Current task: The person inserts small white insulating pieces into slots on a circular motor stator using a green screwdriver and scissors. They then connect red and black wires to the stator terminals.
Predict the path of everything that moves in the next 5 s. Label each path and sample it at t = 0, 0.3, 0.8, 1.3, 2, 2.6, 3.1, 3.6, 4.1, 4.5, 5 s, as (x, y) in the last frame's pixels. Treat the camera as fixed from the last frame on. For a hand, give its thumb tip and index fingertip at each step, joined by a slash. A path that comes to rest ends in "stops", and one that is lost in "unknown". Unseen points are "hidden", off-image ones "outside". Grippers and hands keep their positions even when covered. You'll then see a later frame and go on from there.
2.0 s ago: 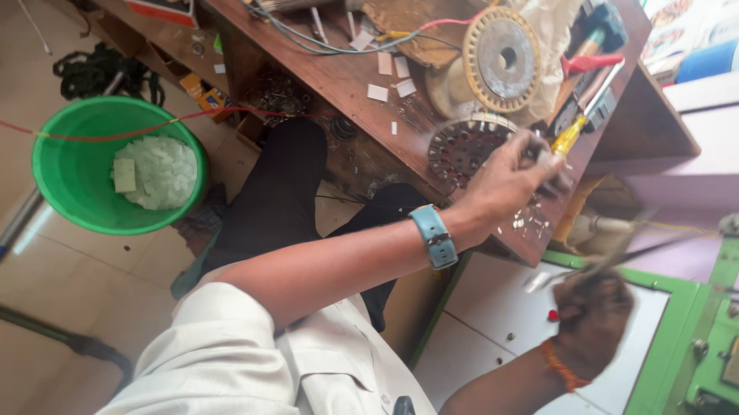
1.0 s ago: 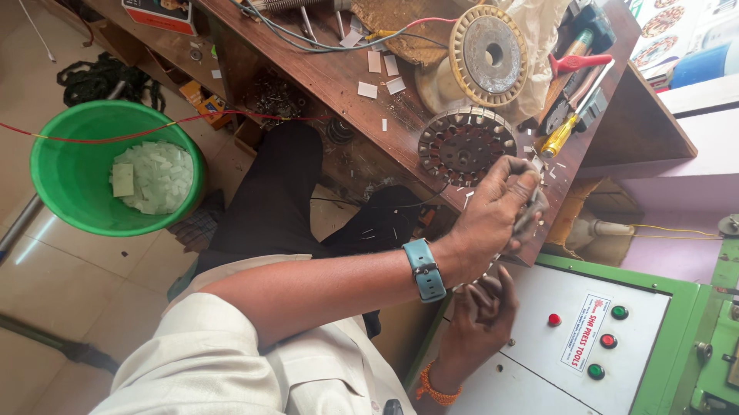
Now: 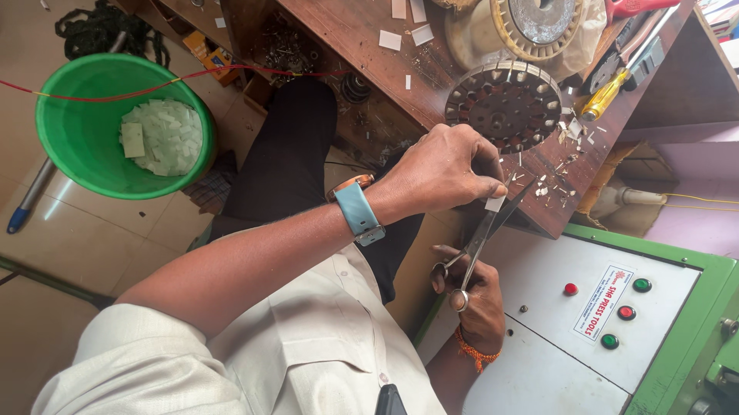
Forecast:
metal scissors: (478, 242) (475, 240) (472, 240) (473, 240) (469, 237) (471, 243) (556, 233) (551, 253) (558, 269) (590, 251) (480, 220)
small white insulating piece: (494, 203) (491, 202) (488, 202) (486, 204) (479, 200) (482, 194) hidden hidden hidden hidden (488, 182)
left hand: (497, 192)/(491, 182) (495, 188)/(491, 172) (490, 189)/(487, 179) (486, 192)/(484, 181) (480, 188)/(479, 176) (486, 181)/(484, 169) (471, 216)/(507, 161) (487, 256)/(545, 234) (498, 239)/(503, 224) (507, 227)/(524, 220) (493, 166)/(490, 163)
right hand: (457, 304)/(435, 252) (458, 303)/(432, 250) (457, 304)/(429, 249) (456, 306)/(429, 251) (454, 300)/(425, 256) (447, 295)/(436, 280) (491, 237)/(506, 214) (477, 247)/(498, 236) (496, 240)/(512, 238) (510, 228)/(534, 221) (452, 290)/(425, 230)

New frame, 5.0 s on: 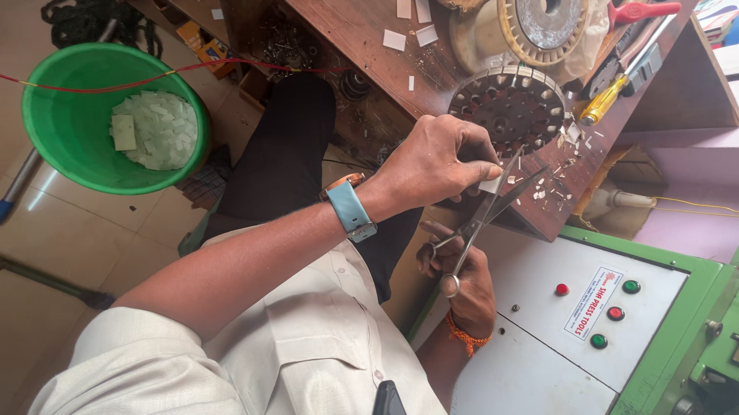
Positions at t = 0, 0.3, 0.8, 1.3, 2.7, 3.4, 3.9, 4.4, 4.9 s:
metal scissors: (479, 221) (470, 222) (457, 212) (447, 210) (448, 224) (449, 219) (495, 237) (561, 179) (556, 158)
small white insulating piece: (490, 184) (485, 180) (467, 172) (455, 169) (471, 180) (467, 181) (468, 164) (467, 169) (491, 188)
left hand: (495, 169)/(492, 166) (490, 165)/(486, 162) (469, 155)/(469, 157) (456, 152)/(451, 153) (466, 171)/(466, 169) (459, 173)/(460, 169) (468, 155)/(469, 156) (460, 171)/(461, 162) (479, 187)/(479, 174)
right hand: (451, 291)/(424, 230) (450, 287)/(425, 229) (439, 280)/(414, 230) (438, 277)/(413, 246) (417, 275)/(411, 241) (424, 285)/(408, 243) (463, 272)/(449, 249) (547, 222)/(560, 213) (493, 191)/(504, 181)

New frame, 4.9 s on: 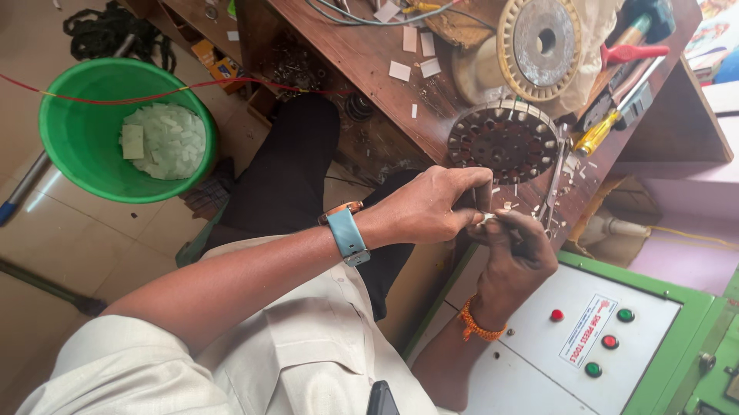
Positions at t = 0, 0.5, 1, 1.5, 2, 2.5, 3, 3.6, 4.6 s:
small white insulating piece: (487, 217) (503, 228) hidden hidden hidden (493, 229) hidden hidden hidden
left hand: (476, 216)/(476, 203) (498, 226)/(496, 221) (500, 233)/(482, 221) (486, 224)/(473, 214) (494, 235)/(492, 227) (487, 232)/(480, 223) (477, 221)/(463, 212) (489, 236)/(495, 225) (510, 255)/(502, 240)
right hand: (489, 219)/(500, 210) (498, 229)/(516, 235) (504, 232)/(508, 224) (493, 231)/(493, 218) (492, 228)/(505, 235) (495, 226)/(501, 223) (483, 218)/(485, 213) (512, 239)/(535, 222) (511, 248)/(525, 258)

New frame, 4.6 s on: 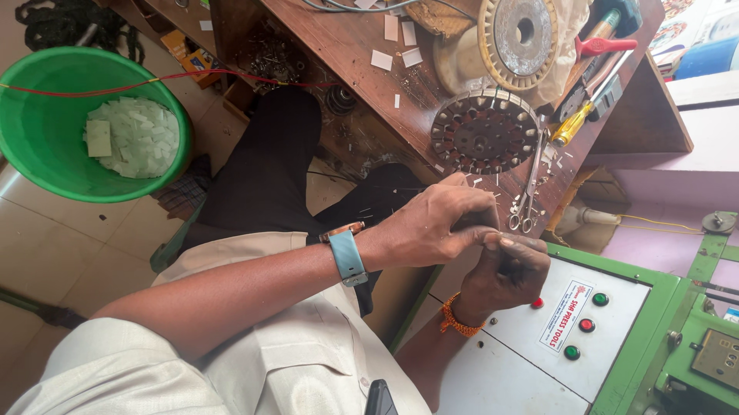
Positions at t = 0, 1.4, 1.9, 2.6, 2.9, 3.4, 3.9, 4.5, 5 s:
small white insulating piece: hidden (491, 236) (495, 215) (501, 189) (503, 178) (490, 198) (490, 198) (514, 198) (534, 199)
round slotted motor stator with shaft: (485, 131) (485, 131) (485, 131) (497, 145) (505, 161) (501, 160) (504, 164) stops
left hand: (494, 242)/(486, 227) (471, 256)/(500, 223) (464, 242)/(507, 228) (493, 138)/(522, 105) (485, 174)/(531, 137) (495, 177)/(522, 128) (488, 162)/(521, 129) (493, 168)/(519, 145) (492, 167)/(522, 141)
right hand: (494, 235)/(508, 244) (496, 233)/(494, 225) (481, 231)/(473, 219) (497, 160)/(505, 163) (505, 178)/(513, 184) (441, 201)/(442, 203) (503, 283)/(494, 281) (510, 183)/(512, 168) (537, 195)/(552, 199)

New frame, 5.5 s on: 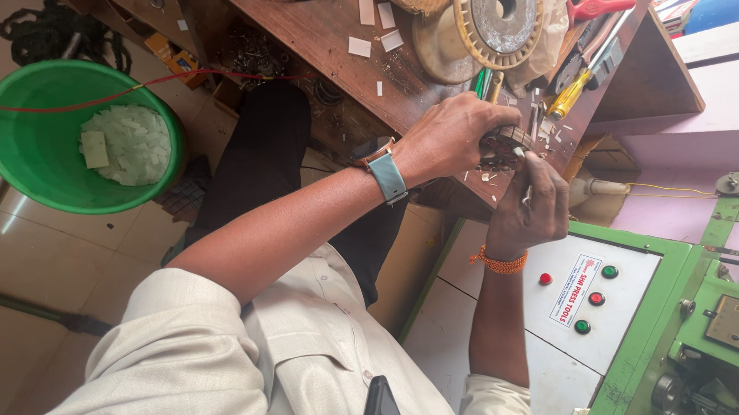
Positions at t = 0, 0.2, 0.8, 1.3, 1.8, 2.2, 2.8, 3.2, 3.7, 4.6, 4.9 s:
left hand: (490, 147)/(516, 124) (497, 155)/(508, 130) (499, 172)/(509, 130) (493, 161)/(507, 136) (488, 159)/(493, 148) (481, 153)/(506, 138) (484, 160)/(502, 143) (485, 161)/(503, 143) (480, 160)/(501, 145) (484, 154)/(491, 139) (485, 154)/(493, 145)
right hand: (526, 158)/(534, 154) (523, 166)/(525, 154) (517, 165)/(523, 157) (514, 165)/(524, 159) (510, 164)/(525, 160) (510, 163)/(515, 166) (513, 168)/(516, 167) (516, 169)/(517, 166) (509, 170)/(512, 167) (514, 164)/(511, 159) (507, 159)/(504, 157)

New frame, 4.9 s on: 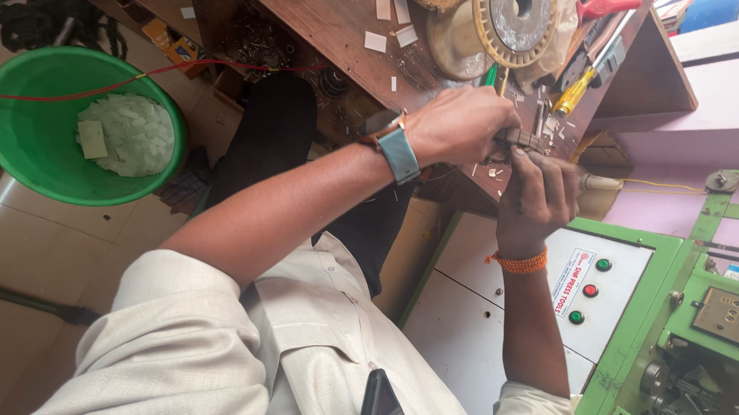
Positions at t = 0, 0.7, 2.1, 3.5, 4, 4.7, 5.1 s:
round slotted motor stator with shaft: (516, 142) (491, 161) (487, 182) (467, 190) (467, 172) (475, 121) (485, 152)
left hand: (497, 149)/(505, 140) (479, 175)/(502, 140) (473, 197)/(504, 161) (447, 192)/(469, 163) (458, 187)/(483, 135) (459, 135)/(456, 106) (464, 166)/(475, 134)
right hand: (519, 155)/(516, 152) (495, 177)/(515, 151) (489, 190)/(542, 162) (460, 190)/(513, 169) (462, 176)/(489, 164) (532, 157)/(523, 154) (539, 159)/(527, 156)

